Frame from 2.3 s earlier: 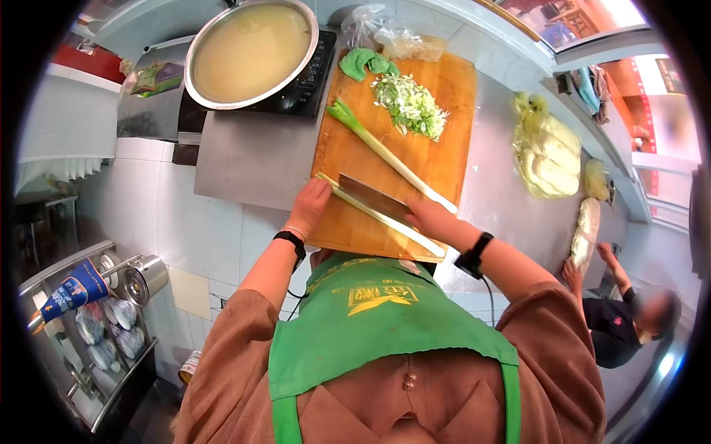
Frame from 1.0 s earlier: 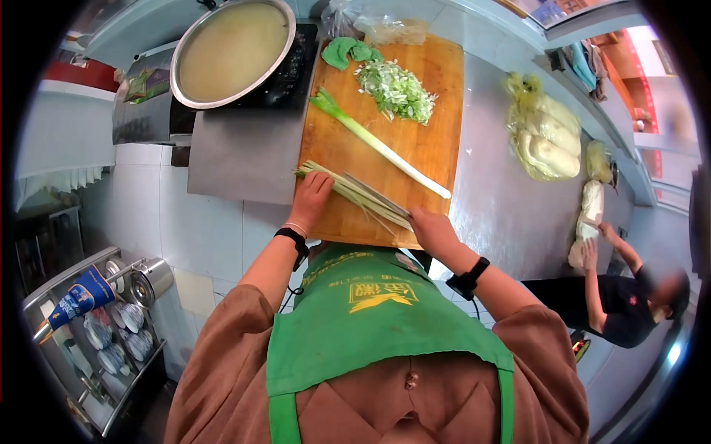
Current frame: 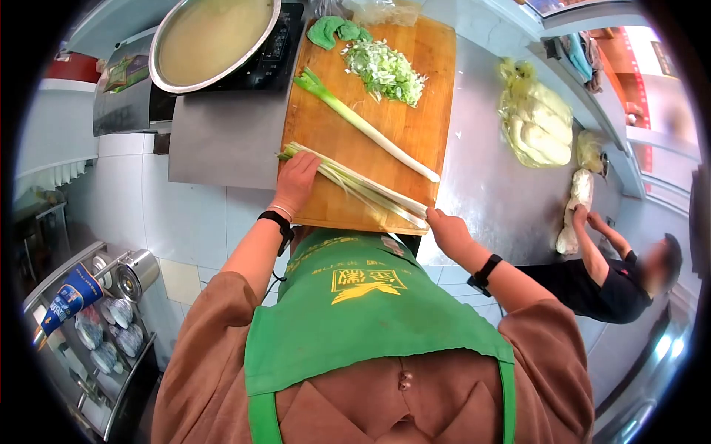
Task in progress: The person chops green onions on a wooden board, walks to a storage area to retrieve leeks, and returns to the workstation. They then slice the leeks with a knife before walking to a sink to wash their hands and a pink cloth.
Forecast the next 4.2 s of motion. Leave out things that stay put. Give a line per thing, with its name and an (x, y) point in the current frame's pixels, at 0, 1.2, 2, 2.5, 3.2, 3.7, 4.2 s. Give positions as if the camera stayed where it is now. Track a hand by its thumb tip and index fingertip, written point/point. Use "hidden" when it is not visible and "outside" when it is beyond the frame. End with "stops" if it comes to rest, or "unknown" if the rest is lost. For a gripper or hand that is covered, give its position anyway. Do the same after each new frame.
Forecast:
steel cleaver: (394, 196) (399, 195) (417, 197) (414, 202) (405, 209) (421, 184) (438, 174)
left hand: (313, 168)/(319, 157) (342, 160)/(340, 157) (341, 160)/(340, 157) (342, 160)/(340, 157) (341, 161)/(339, 157) (362, 172)/(365, 166) (385, 204)/(391, 199)
right hand: (434, 220)/(431, 213) (435, 219)/(433, 212) (444, 217)/(444, 211) (438, 218)/(438, 213) (427, 225)/(431, 221) (438, 215)/(437, 205) (449, 209)/(451, 206)

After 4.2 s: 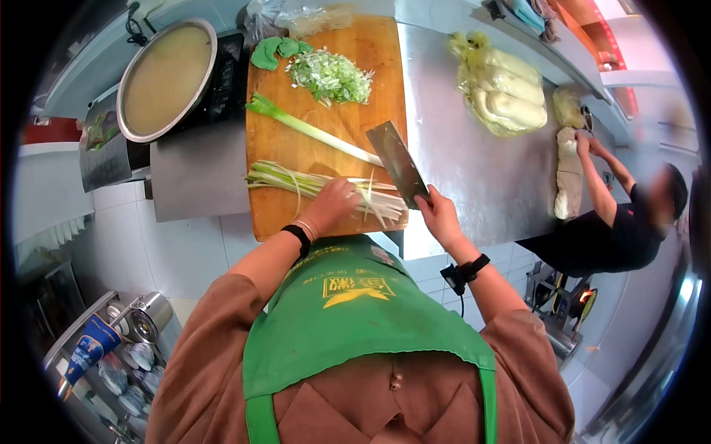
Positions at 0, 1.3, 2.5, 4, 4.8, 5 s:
steel cleaver: (398, 164) (315, 120) (273, 92) (379, 163) (288, 101) (279, 98)
leek with bright green top: (321, 134) (313, 135) (306, 125) (333, 141) (316, 134) (315, 134)
left hand: (352, 206)/(357, 200) (255, 112)/(257, 99) (261, 107)/(265, 98) (270, 112)/(278, 103) (265, 121)/(272, 108) (266, 121)/(273, 108)
right hand: (416, 197)/(419, 193) (353, 143)/(355, 139) (307, 109)/(305, 104) (415, 178)/(413, 170) (320, 111)/(322, 101) (309, 108)/(311, 98)

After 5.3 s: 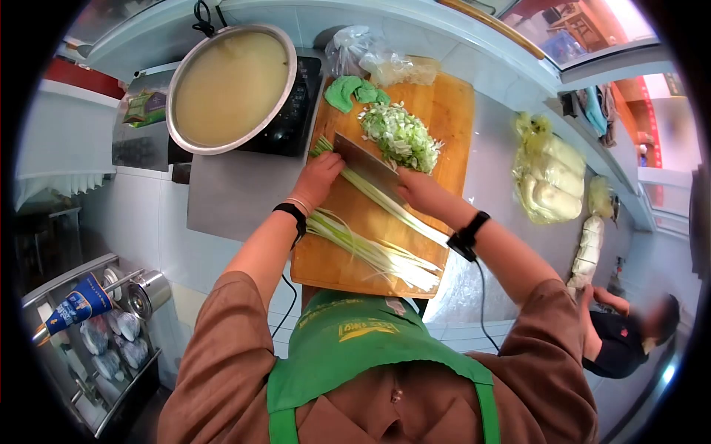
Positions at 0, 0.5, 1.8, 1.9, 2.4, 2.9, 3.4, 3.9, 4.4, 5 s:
steel cleaver: (368, 166) (419, 218) (386, 190) (385, 187) (413, 223) (395, 204) (366, 182) (359, 181) (358, 178) (408, 218)
leek with bright green top: (380, 199) (384, 207) (380, 203) (380, 203) (379, 201) (372, 202) (366, 198) (364, 199) (365, 195) (371, 199)
left hand: (331, 171)/(342, 161) (362, 195)/(372, 189) (362, 199)/(371, 190) (362, 199)/(371, 190) (363, 198)/(372, 191) (346, 194)/(353, 186) (343, 194)/(350, 186) stops
right hand: (397, 184)/(400, 177) (450, 238)/(455, 233) (416, 218)/(421, 212) (414, 214)/(419, 209) (441, 245)/(445, 240) (424, 230)/(429, 227) (397, 211)/(402, 208) (390, 211)/(396, 208) (391, 209)/(389, 203) (433, 247)/(438, 245)

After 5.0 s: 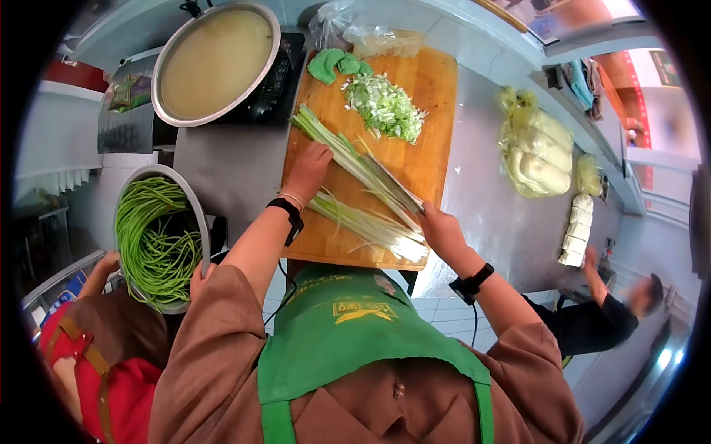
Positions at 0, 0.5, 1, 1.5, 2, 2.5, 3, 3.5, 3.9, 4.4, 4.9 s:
steel cleaver: (393, 184) (363, 167) (398, 179) (396, 226) (397, 230) (465, 223) (473, 243) (480, 274) (440, 261) (423, 218) (419, 198)
leek with trimmed top: (361, 223) (361, 223) (361, 223) (361, 223) (361, 223) (361, 223) (361, 223) (361, 223) (366, 223) (334, 206) (335, 202)
leek with bright green top: (355, 166) (349, 165) (358, 167) (358, 166) (367, 173) (358, 189) (364, 186) (364, 186) (371, 195) (334, 197) (327, 192)
left hand: (325, 159)/(330, 153) (321, 152)/(326, 147) (322, 153)/(328, 148) (396, 210)/(404, 190) (364, 171)/(377, 156) (376, 199)/(386, 183) (439, 203)/(447, 203) (454, 207)/(456, 208) (372, 216)/(397, 186) (338, 211)/(346, 181) (351, 214)/(357, 188)
right hand: (420, 213)/(425, 211) (394, 197)/(398, 193) (419, 214)/(426, 211) (426, 239)/(423, 238) (439, 254)/(438, 248) (455, 252)/(458, 253) (461, 268)/(464, 267) (465, 295)/(466, 298) (428, 294)/(434, 289) (410, 256)/(416, 247) (424, 241)/(430, 229)

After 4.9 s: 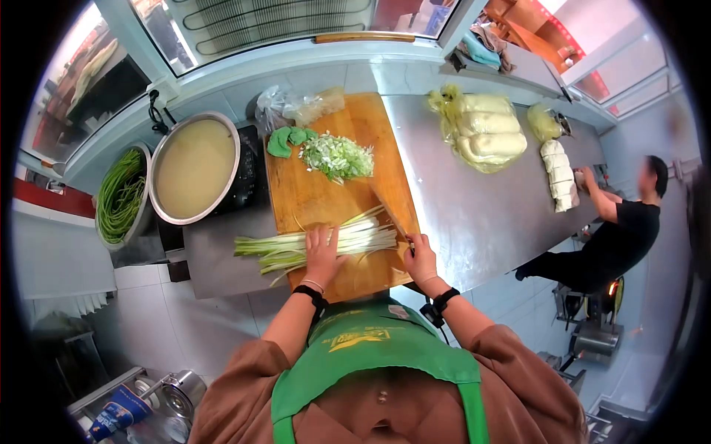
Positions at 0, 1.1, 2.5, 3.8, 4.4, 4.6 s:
steel cleaver: (390, 213) (412, 226) (373, 221) hidden hidden hidden
left hand: (343, 250)/(338, 226) (357, 246)/(364, 221) (322, 339)/(319, 334) (438, 407)/(440, 402) (473, 378)/(471, 375) (454, 418)/(454, 415)
right hand: (410, 246)/(410, 234) (424, 258)/(424, 247) (403, 228)/(399, 224) (364, 356)/(362, 353) outside/(371, 441) outside

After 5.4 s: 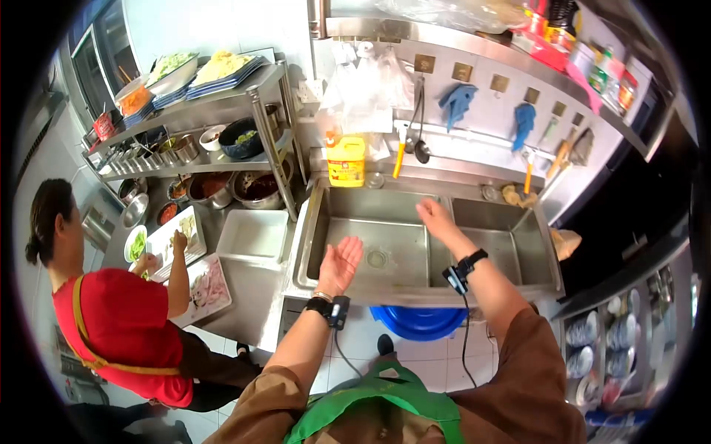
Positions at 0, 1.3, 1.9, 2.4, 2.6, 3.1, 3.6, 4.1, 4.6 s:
pink cloth: (584, 87) (584, 87) (584, 87) (581, 77) (591, 73) (453, 243) (418, 203) (359, 228) (415, 249)
left hand: (327, 241)/(349, 234) (396, 185)/(399, 186) (391, 229)/(388, 217) (440, 223)/(438, 224) (474, 211)/(472, 209) (448, 216)/(447, 205) (408, 192)/(416, 178) (342, 206)/(356, 198) (427, 218)/(402, 209)
right hand: (415, 202)/(419, 199) (414, 174)/(416, 170) (409, 168)/(407, 168) (585, 80)/(588, 78) (599, 71)/(601, 68) (464, 210)/(468, 201) (408, 179)/(401, 181) (378, 253)/(365, 223) (421, 217)/(405, 214)

